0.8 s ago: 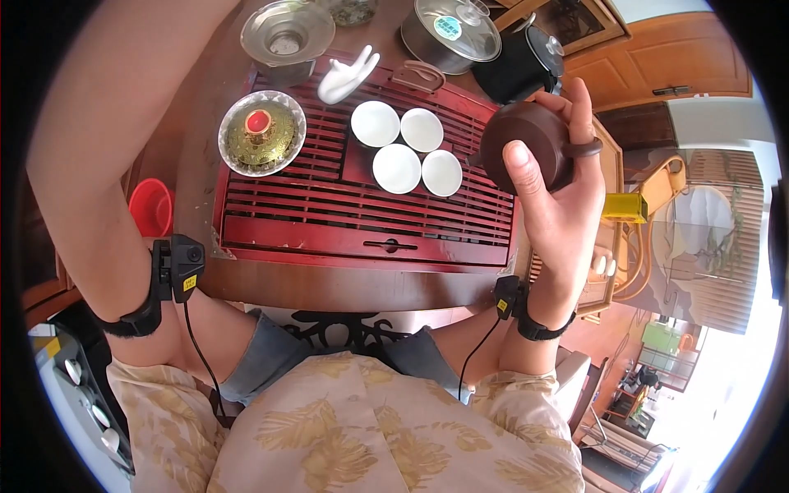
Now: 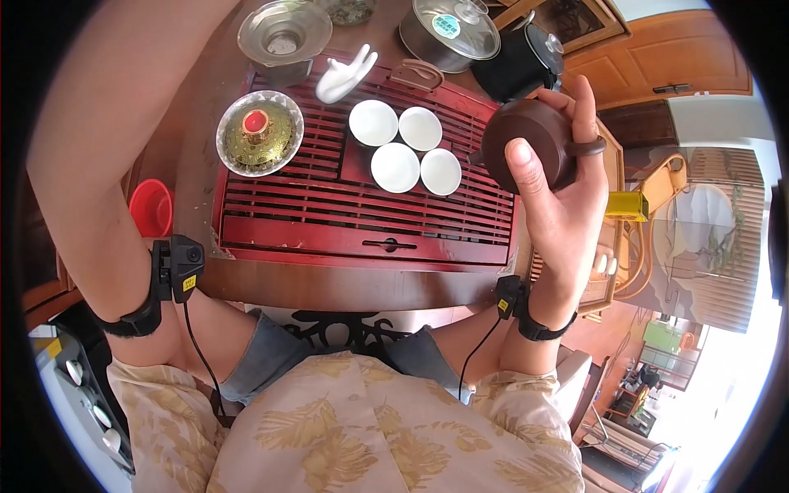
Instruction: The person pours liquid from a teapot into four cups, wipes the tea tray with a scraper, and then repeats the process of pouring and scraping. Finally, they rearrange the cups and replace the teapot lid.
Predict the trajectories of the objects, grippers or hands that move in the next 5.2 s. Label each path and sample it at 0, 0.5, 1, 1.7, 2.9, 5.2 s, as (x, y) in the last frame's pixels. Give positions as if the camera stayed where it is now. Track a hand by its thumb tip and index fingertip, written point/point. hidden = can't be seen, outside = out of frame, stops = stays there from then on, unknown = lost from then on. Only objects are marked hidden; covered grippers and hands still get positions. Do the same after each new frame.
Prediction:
left hand: outside/(78, 81) outside/(92, 64) outside/(112, 37) outside/(137, 13) outside outside

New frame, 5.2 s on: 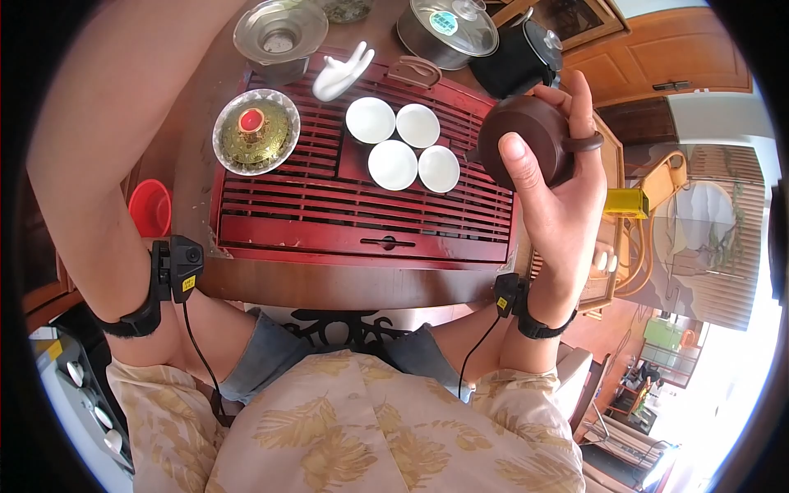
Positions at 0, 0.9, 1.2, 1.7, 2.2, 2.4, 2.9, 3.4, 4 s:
brown clay teapot: (526, 142) (525, 142) (525, 142) (524, 142) (523, 142) (523, 142) (523, 141) (501, 141) (558, 145)

